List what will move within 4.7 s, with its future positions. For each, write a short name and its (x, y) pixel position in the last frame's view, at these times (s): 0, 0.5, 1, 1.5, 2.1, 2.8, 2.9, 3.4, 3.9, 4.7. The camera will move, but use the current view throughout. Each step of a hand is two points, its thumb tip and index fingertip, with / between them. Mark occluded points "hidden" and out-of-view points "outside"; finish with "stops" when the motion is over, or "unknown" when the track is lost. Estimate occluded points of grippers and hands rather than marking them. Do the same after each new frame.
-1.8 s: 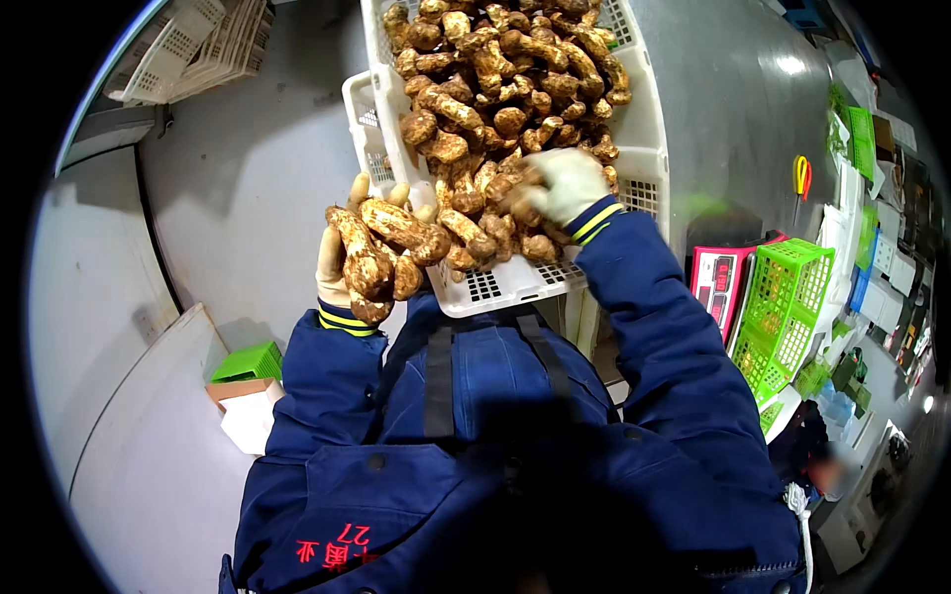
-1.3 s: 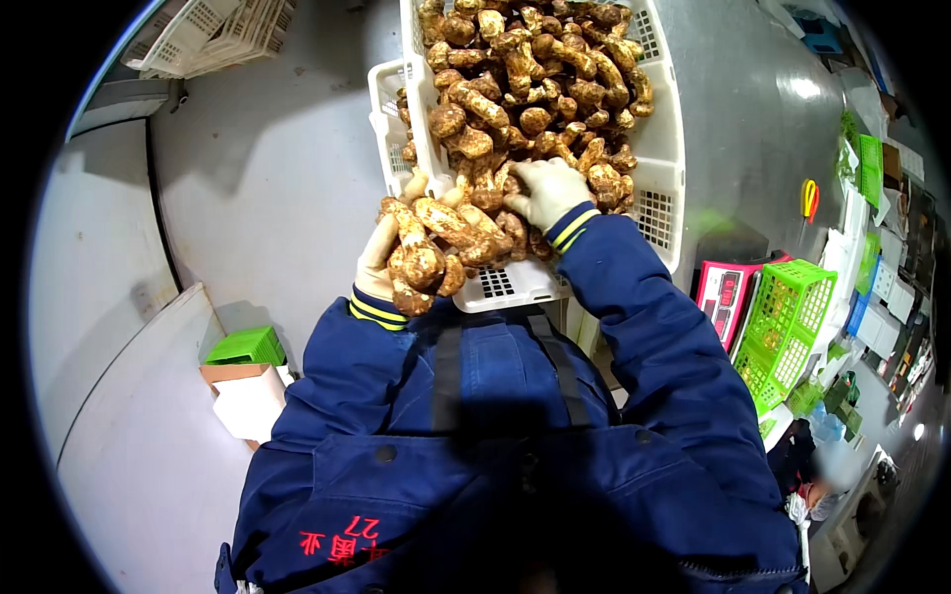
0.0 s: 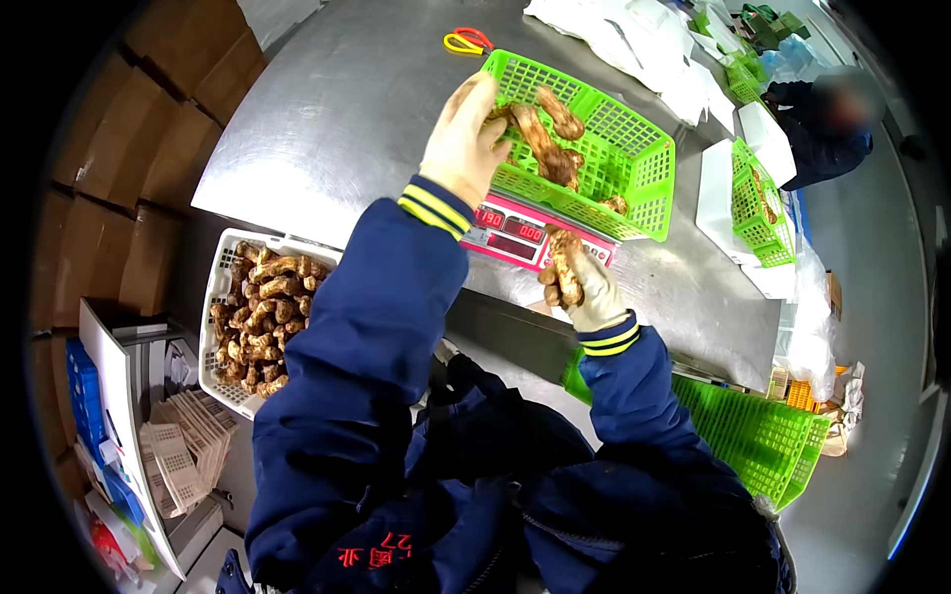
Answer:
brown matsutake mushroom: (562, 267) (415, 306) hidden hidden hidden hidden hidden hidden hidden hidden
bunch of brown matsutake mushrooms: hidden hidden hidden hidden (320, 453) (325, 452) (327, 453) (334, 428) (329, 459) (331, 468)
left hand: (482, 98)/(471, 73) (306, 342)/(321, 321) (331, 458)/(336, 437) (323, 443)/(330, 421) (304, 464)/(299, 438) (296, 473)/(297, 430) (301, 469)/(302, 431) (309, 445)/(312, 413) (302, 478)/(304, 433) (301, 498)/(300, 446)
right hand: (567, 252)/(548, 245) (417, 323)/(401, 294) (347, 357)/(321, 329) (316, 400)/(313, 386) (383, 406)/(366, 390) (365, 394)/(359, 387) (375, 391)/(364, 385) (325, 446)/(305, 429) (345, 400)/(334, 379) (346, 390)/(340, 391)

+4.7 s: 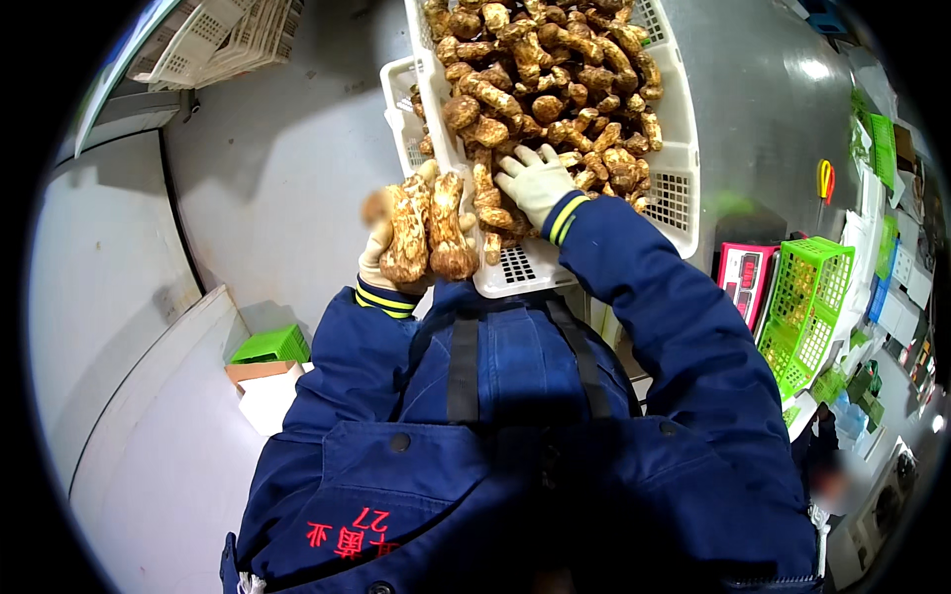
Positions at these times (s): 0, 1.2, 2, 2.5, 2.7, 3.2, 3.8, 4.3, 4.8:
bunch of brown matsutake mushrooms: (422, 227) (811, 304) (806, 317) stops
left hand: (375, 226)/(432, 170) (805, 337)/(847, 319) (612, 312)/(618, 302) (511, 268)/(529, 258) (520, 262)/(538, 255) (521, 225)/(536, 218) (528, 229)/(542, 222) (530, 232)/(545, 224) (484, 207)/(503, 194)
right hand: (517, 186)/(504, 176) (804, 353)/(812, 335) (651, 239)/(652, 210) (642, 185)/(653, 148) (583, 186)/(578, 153) (633, 155)/(629, 123) (611, 154)/(597, 118) (556, 181)/(563, 141) (556, 217)/(537, 185)

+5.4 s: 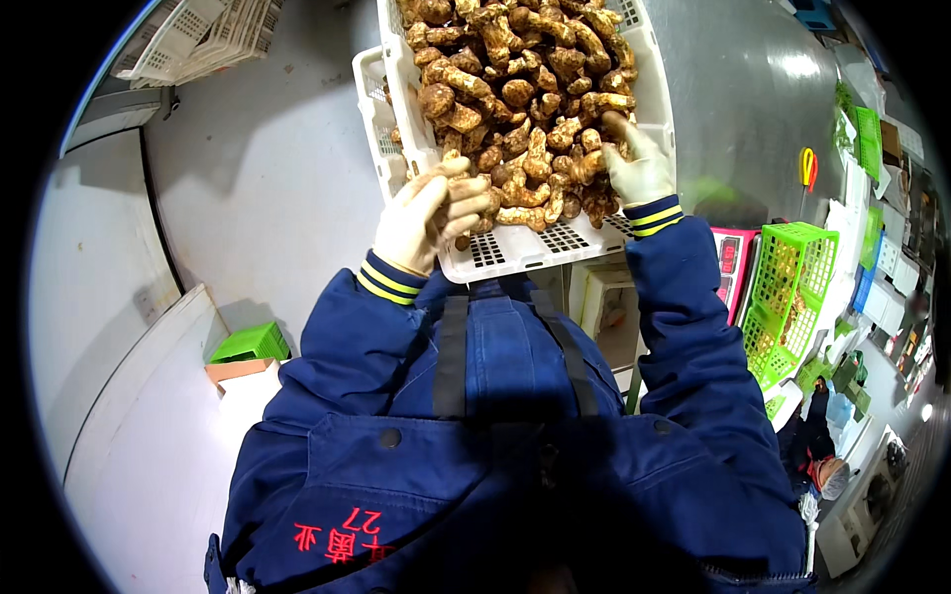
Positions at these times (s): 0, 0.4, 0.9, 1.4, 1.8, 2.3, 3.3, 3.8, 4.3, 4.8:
bunch of brown matsutake mushrooms: hidden hidden (459, 226) (419, 218) (395, 203) (449, 207) (424, 162) (426, 180) (474, 194) (467, 184)
left hand: (440, 176)/(462, 165) (415, 166)/(439, 153) (446, 165)/(463, 145) (428, 197)/(444, 161) (369, 177)/(412, 139) (442, 176)/(469, 151) (357, 146)/(432, 91) (366, 144)/(438, 102) (436, 153)/(485, 141) (428, 169)/(485, 126)
right hand: (596, 145)/(594, 114) (512, 179)/(512, 166) (516, 201)/(516, 178) (529, 200)/(522, 190) (475, 198)/(468, 171) (560, 160)/(529, 145) (537, 172)/(527, 156) (525, 190)/(521, 186) (561, 180)/(558, 168) (553, 174)/(565, 135)

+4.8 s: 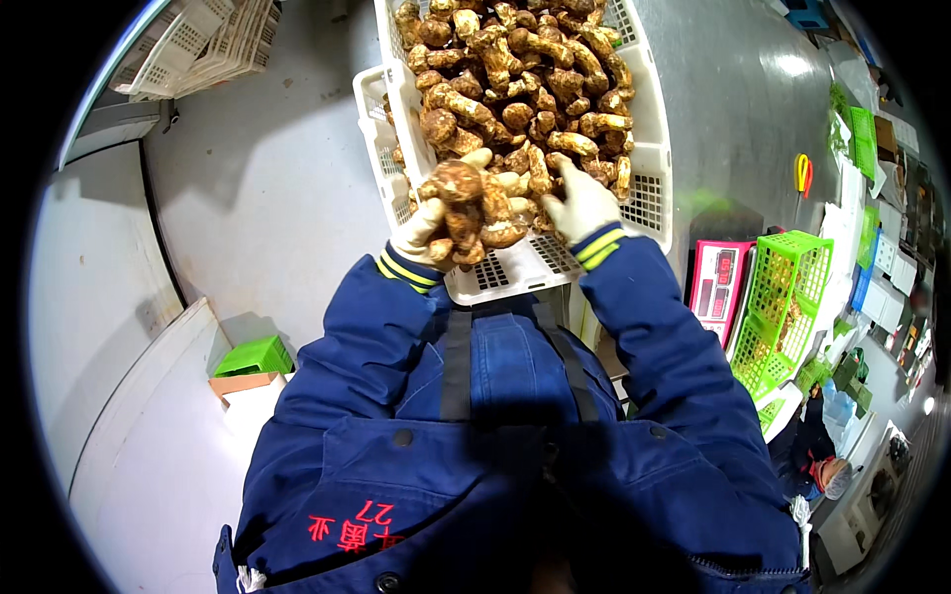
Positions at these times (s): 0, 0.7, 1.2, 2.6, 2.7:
bunch of brown matsutake mushrooms: (471, 209) (478, 227) (402, 231) (804, 336) (804, 336)
left hand: (435, 201)/(487, 152) (425, 224)/(483, 185) (353, 243)/(413, 184) (839, 291)/(831, 264) (838, 279)/(831, 254)
right hand: (553, 194)/(565, 156) (546, 242)/(531, 193) (521, 196)/(520, 184) (782, 383)/(794, 372) (780, 384)/(791, 371)

